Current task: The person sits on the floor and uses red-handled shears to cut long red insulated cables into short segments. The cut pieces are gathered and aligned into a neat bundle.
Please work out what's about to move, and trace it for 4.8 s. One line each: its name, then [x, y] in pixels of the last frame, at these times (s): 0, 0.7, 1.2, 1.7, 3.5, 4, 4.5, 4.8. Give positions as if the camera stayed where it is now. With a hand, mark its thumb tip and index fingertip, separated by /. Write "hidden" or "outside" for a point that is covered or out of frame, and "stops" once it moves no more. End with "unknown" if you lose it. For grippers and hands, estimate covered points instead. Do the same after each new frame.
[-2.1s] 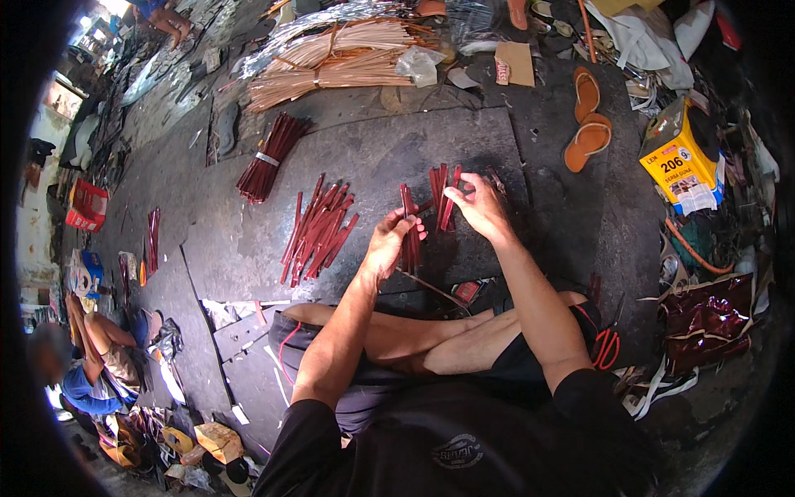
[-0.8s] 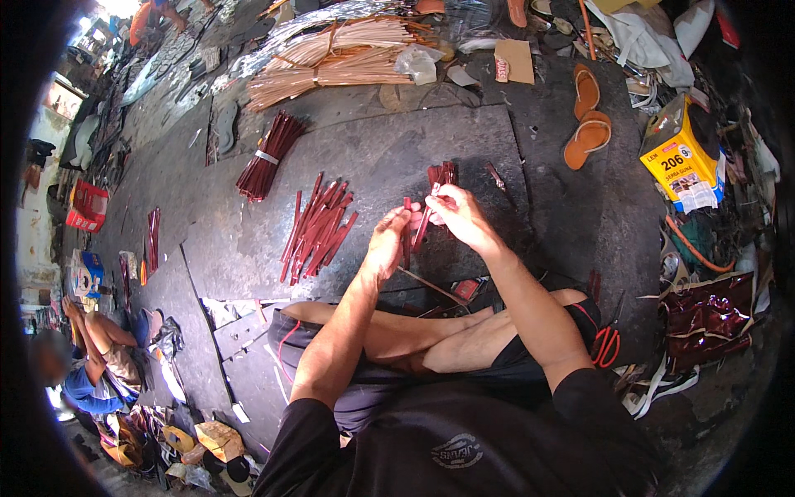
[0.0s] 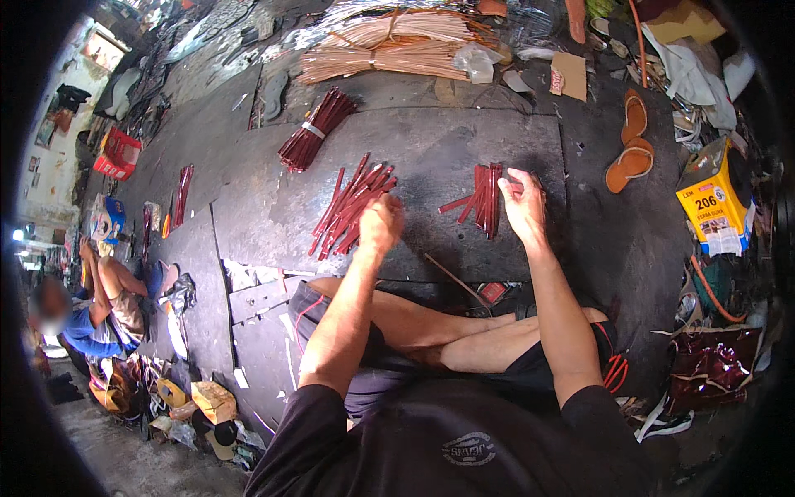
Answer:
left hand: [398, 210]/[395, 206] [379, 223]/[369, 213] [454, 218]/[456, 210] [440, 207]/[440, 201] [346, 207]/[340, 206] [349, 209]/[336, 201] [332, 198]/[325, 190] [426, 217]/[428, 212]
right hand: [500, 182]/[510, 171] [485, 184]/[492, 174] [459, 201]/[456, 203] [489, 184]/[496, 178] [492, 194]/[500, 182] [487, 191]/[495, 179] [471, 197]/[477, 185] [465, 194]/[462, 191]

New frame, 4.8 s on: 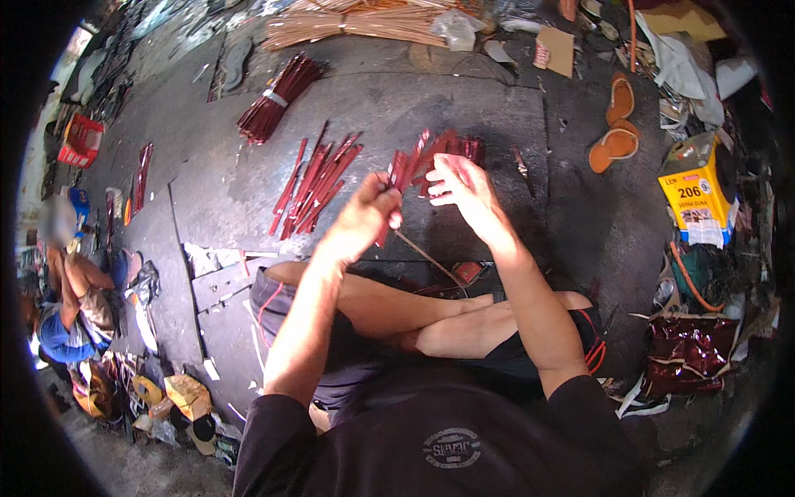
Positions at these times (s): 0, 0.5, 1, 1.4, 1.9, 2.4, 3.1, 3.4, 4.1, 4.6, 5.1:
bunch of short dark red strips: [457, 152] [457, 152] [457, 152] [457, 152] [457, 152] [457, 152] [457, 152] [453, 172] [428, 144] [425, 149] [458, 122]
left hand: [397, 192]/[398, 186] [411, 199]/[412, 194] [399, 188]/[403, 184] [421, 199]/[419, 200] [331, 168]/[320, 164] [332, 160]/[326, 156] [414, 205]/[417, 212] [423, 158]/[412, 157] [453, 161]/[433, 153] [455, 158]/[441, 151] [337, 185]/[291, 146]
right hand: [440, 167]/[436, 163] [448, 169]/[443, 174] [466, 158]/[475, 150] [432, 179]/[431, 181] [464, 159]/[477, 143] [450, 164]/[453, 154] [457, 163]/[454, 156] [467, 161]/[486, 157] [427, 171]/[434, 160] [417, 175]/[446, 144] [446, 146]/[488, 117]

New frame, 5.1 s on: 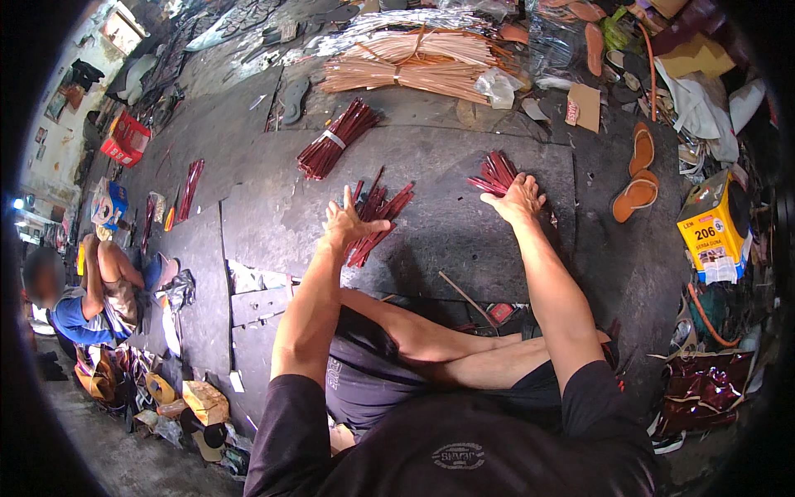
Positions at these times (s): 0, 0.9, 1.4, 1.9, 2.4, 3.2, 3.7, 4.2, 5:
bunch of longer dark red strips: [376, 217] [393, 221] [459, 198] [484, 233] [490, 241] [478, 235] [475, 232] [477, 238] [475, 228]
left hand: [387, 226]/[345, 186] [379, 226]/[364, 210] [420, 184]/[410, 175] [474, 237]/[454, 212] [484, 252]/[467, 213] [475, 241]/[471, 228] [474, 233]/[471, 221] [470, 232]/[467, 216] [477, 226]/[470, 219]
right hand: [486, 198]/[524, 172] [507, 222]/[532, 204] [441, 253]/[461, 213] [459, 229]/[445, 220] [451, 242]/[456, 215] [475, 223]/[480, 187] [489, 213]/[497, 186] [466, 234]/[465, 221] [485, 212]/[484, 205]

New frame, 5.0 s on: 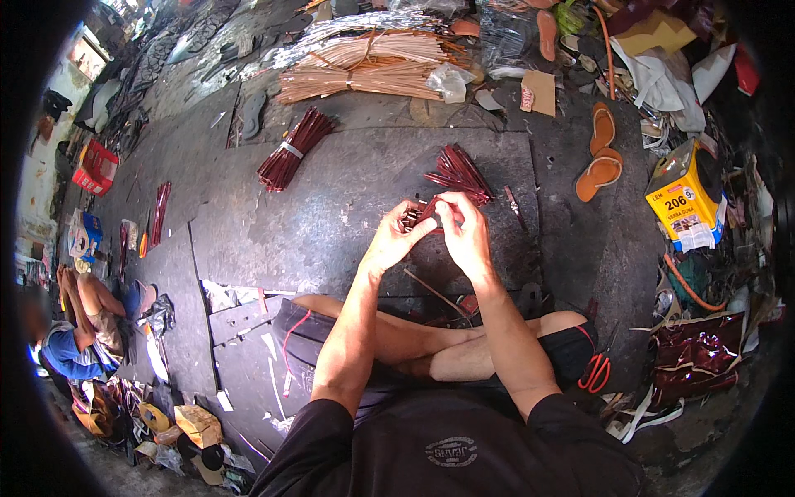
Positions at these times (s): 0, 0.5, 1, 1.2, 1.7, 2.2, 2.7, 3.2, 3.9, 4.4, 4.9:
bunch of longer dark red strips: [411, 219] [378, 228] [375, 233] [379, 237] [389, 242] [411, 220] [389, 236] [391, 234] [381, 234] [392, 239] [397, 238]
left hand: [435, 220]/[428, 214] [370, 191]/[378, 201] [374, 194]/[377, 204] [373, 197]/[378, 208] [372, 198]/[379, 213] [423, 222]/[419, 220] [404, 229]/[407, 227] [404, 233]/[405, 231] [392, 229]/[394, 227] [402, 234]/[408, 232] [404, 234]/[406, 228]
right hand: [441, 206]/[440, 199] [465, 188]/[460, 182] [437, 231]/[440, 219] [447, 244]/[452, 233] [432, 253]/[438, 242] [403, 260]/[421, 222] [384, 263]/[383, 259] [418, 228]/[415, 237] [425, 229]/[432, 226] [410, 240]/[414, 236] [412, 240]/[416, 235]

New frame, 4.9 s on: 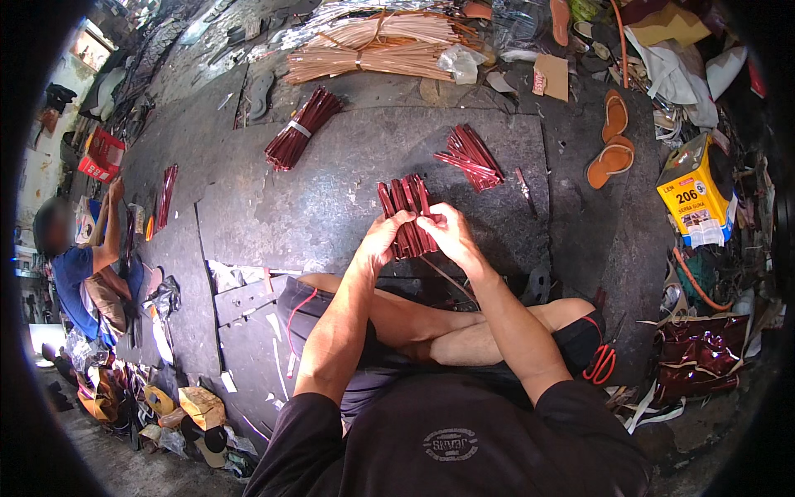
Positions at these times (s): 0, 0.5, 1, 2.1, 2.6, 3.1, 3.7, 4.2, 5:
right hand: [419, 220]/[424, 215] [419, 222]/[422, 216] [424, 218]/[424, 213] [425, 206]/[425, 205] [428, 204]/[428, 207] [441, 193]/[441, 191] [422, 207]/[425, 204] stops

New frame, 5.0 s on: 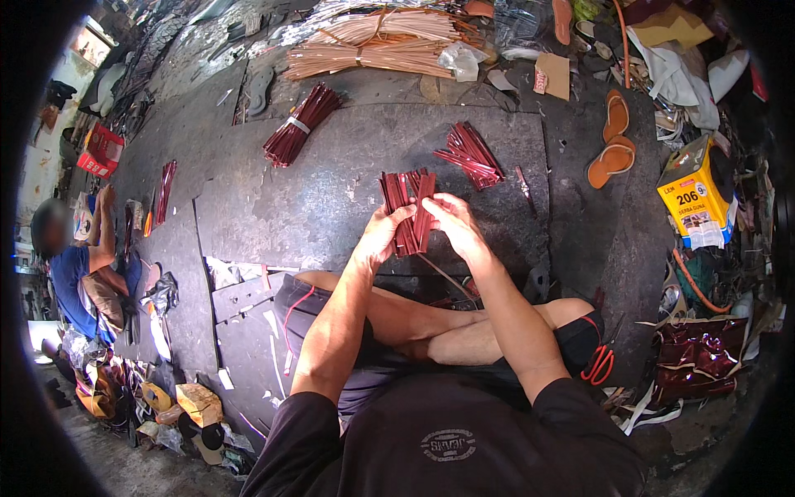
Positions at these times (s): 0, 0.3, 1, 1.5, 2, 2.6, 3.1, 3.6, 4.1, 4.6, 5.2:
right hand: [426, 201]/[424, 199] [420, 200]/[421, 200] [441, 186]/[449, 178] [427, 193]/[428, 194] [440, 185]/[439, 185] [424, 194]/[423, 196] [448, 178]/[446, 177] [427, 195]/[423, 195] [420, 198]/[423, 198] [429, 189]/[437, 183] [420, 202]/[419, 200]

